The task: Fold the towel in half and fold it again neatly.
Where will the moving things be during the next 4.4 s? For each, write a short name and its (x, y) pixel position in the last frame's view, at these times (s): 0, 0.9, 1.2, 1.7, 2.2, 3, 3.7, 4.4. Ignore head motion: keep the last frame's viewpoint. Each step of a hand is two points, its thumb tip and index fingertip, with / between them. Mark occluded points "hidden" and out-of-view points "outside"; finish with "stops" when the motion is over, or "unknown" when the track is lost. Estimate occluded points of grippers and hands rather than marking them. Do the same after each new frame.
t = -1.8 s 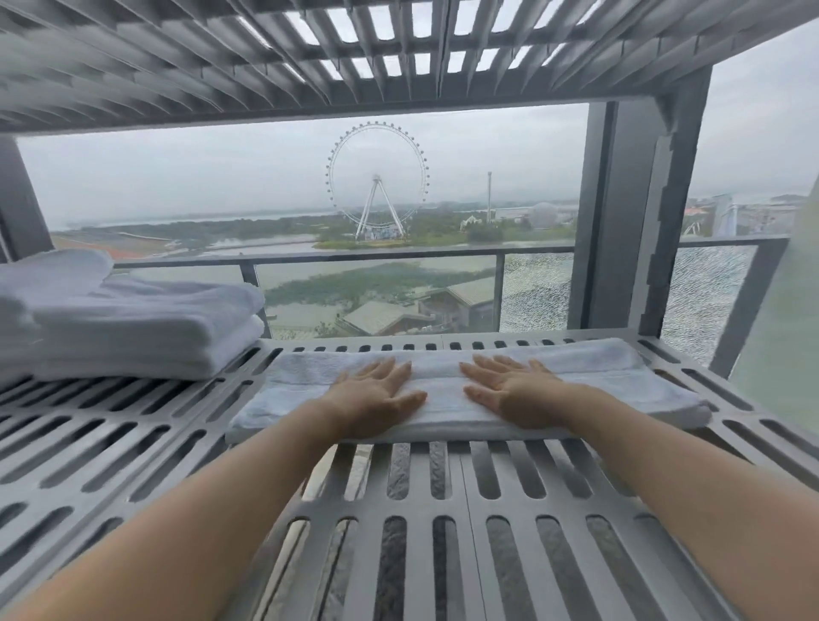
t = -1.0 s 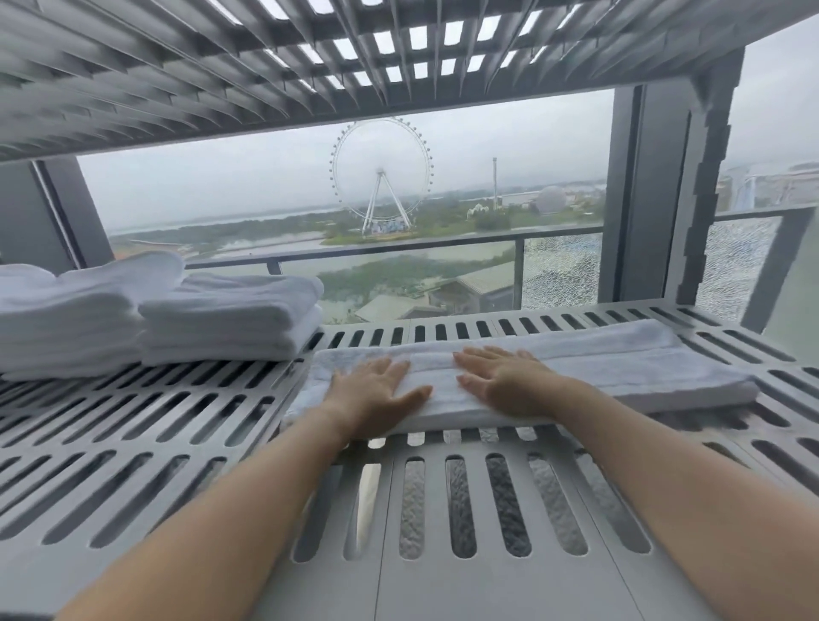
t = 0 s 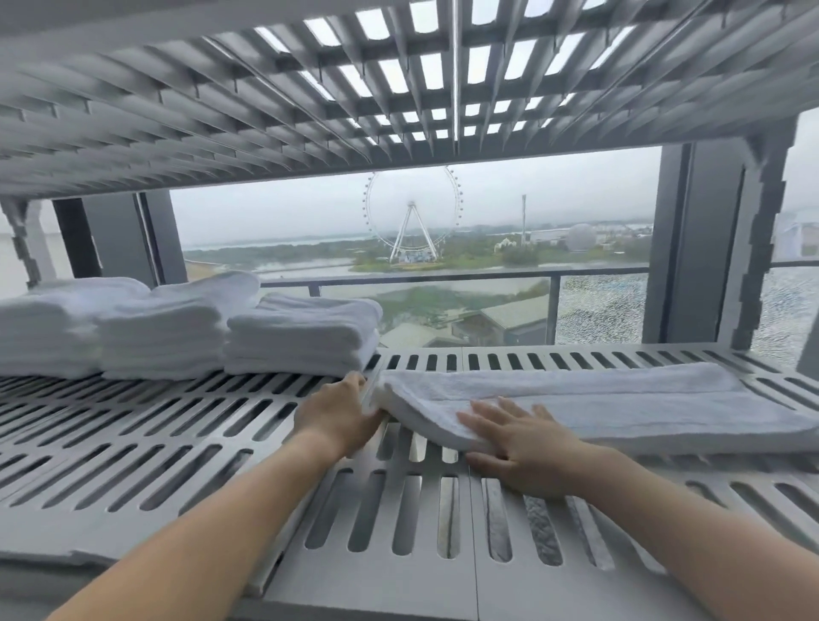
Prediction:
white towel: (582, 406) (649, 383) (633, 381) (644, 393) (655, 393) (631, 409) (671, 402) (650, 390)
left hand: (386, 396)/(361, 395) (669, 335)/(672, 317) (690, 402)/(687, 371) (580, 406)/(577, 371) (567, 415)/(599, 371) (615, 369)/(612, 360) (643, 376)/(652, 369) (785, 438)/(745, 388)
right hand: (465, 457)/(454, 410) (715, 419)/(734, 348) (706, 405)/(679, 361) (720, 405)/(708, 386) (722, 418)/(710, 423) (639, 374)/(619, 358) (735, 340)/(695, 325) (716, 370)/(701, 359)

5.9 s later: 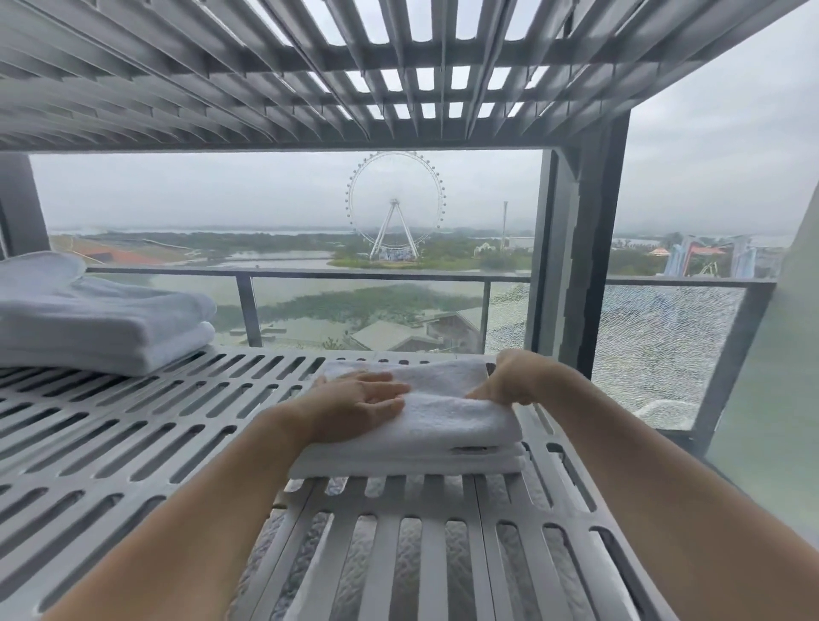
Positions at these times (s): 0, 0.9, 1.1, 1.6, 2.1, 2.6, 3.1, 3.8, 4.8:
white towel: (416, 416) (390, 422) (376, 418) (392, 408) (394, 409) (417, 407) (414, 406) (438, 413) (410, 412)
left hand: (401, 398)/(412, 387) (364, 384)/(372, 368) (337, 375)/(338, 364) (311, 419)/(304, 408) (321, 453)/(339, 448) (338, 410)/(373, 381) (356, 422)/(381, 389) (426, 363)/(436, 359) (366, 408)/(376, 401)
right hand: (463, 400)/(493, 393) (401, 383)/(397, 375) (359, 412)/(362, 395) (467, 382)/(413, 381) (460, 423)/(405, 415) (447, 439)/(429, 413) (470, 431)/(445, 383) (456, 359)/(446, 356) (417, 394)/(410, 391)

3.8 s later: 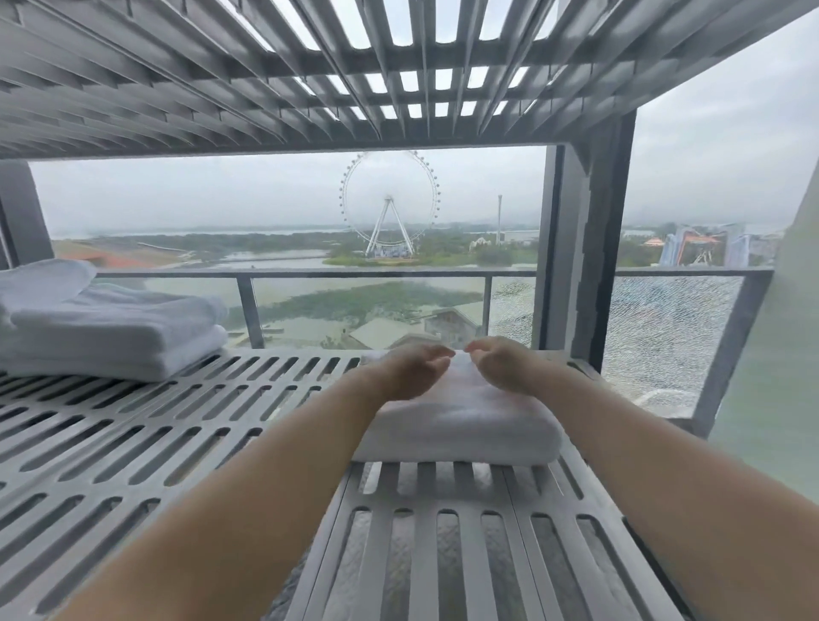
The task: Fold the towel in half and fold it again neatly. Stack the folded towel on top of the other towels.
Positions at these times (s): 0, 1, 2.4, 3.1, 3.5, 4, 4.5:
white towel: (458, 410) (434, 410) (379, 406) outside outside outside (94, 295)
left hand: (445, 361)/(453, 357) (391, 407)/(400, 401) (320, 410)/(364, 366) outside outside outside (21, 304)/(73, 284)
right hand: (475, 356)/(463, 353) (440, 392)/(431, 389) (421, 428)/(406, 391) outside outside (51, 263)/(30, 228) (126, 324)/(120, 293)

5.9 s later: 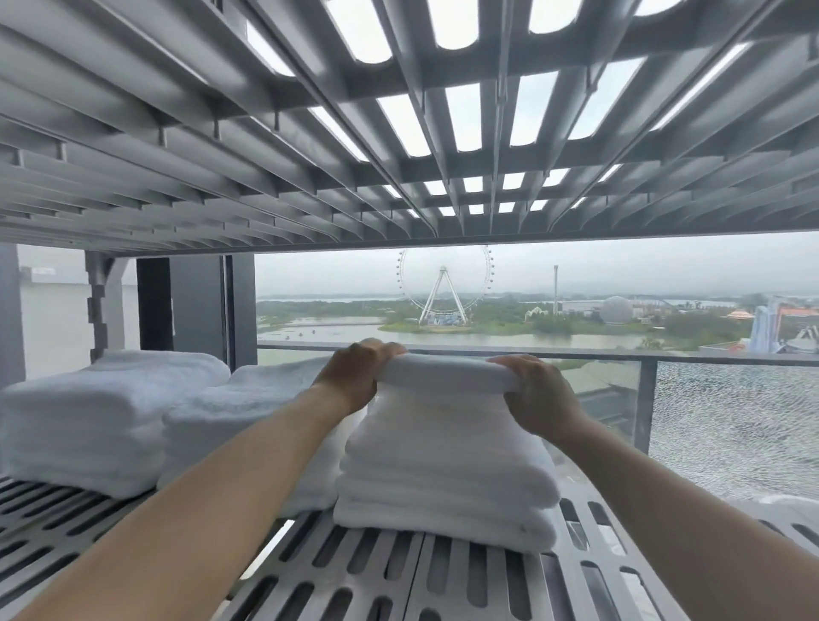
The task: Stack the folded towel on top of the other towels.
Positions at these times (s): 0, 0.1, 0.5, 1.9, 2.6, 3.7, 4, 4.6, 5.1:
white towel: (448, 375) (451, 370) (449, 363) (454, 400) (462, 405) (471, 413) (469, 410) (459, 409) (458, 411)
left hand: (365, 368)/(403, 344) (370, 362)/(410, 339) (365, 355)/(408, 336) (520, 448)/(513, 414) (517, 482)/(508, 423) (421, 477)/(455, 411) (419, 459)/(447, 399) (410, 460)/(437, 402) (432, 468)/(455, 410)
right hand: (515, 390)/(484, 362) (519, 384)/(489, 357) (519, 379)/(490, 345) (533, 441)/(524, 402) (556, 483)/(538, 419) (540, 491)/(534, 416) (534, 489)/(526, 418) (525, 481)/(519, 420) (534, 498)/(534, 416)

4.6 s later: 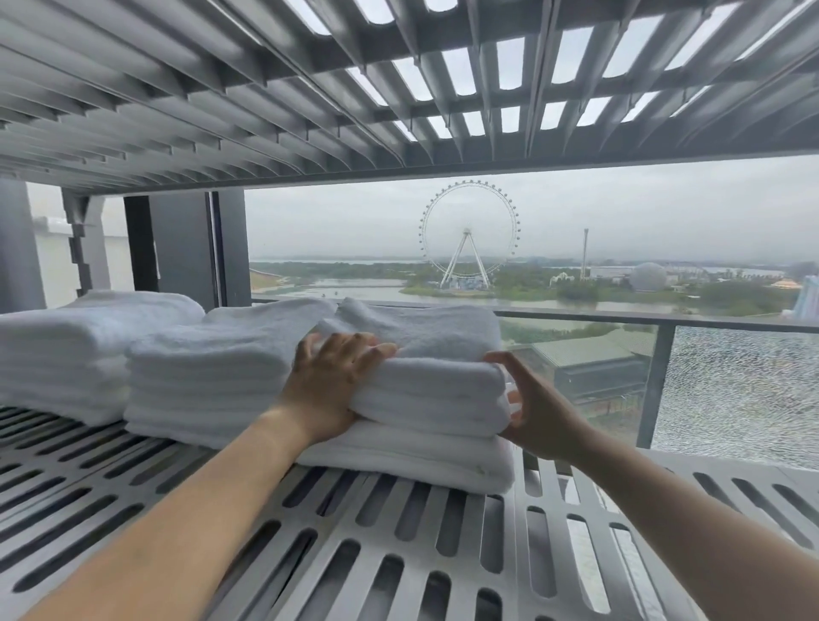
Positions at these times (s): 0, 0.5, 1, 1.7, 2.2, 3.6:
white towel: (416, 351) (412, 351) (409, 349) (407, 345) (401, 343) (398, 350)
left hand: (362, 400)/(394, 342) (384, 408)/(411, 350) (388, 412)/(413, 351) (397, 417)/(417, 352) (383, 395)/(402, 329) (346, 443)/(359, 354)
right hand: (480, 425)/(480, 364) (485, 441)/(490, 358) (501, 485)/(486, 433) (484, 438)/(490, 327) (514, 333)/(471, 319) (457, 473)/(419, 353)

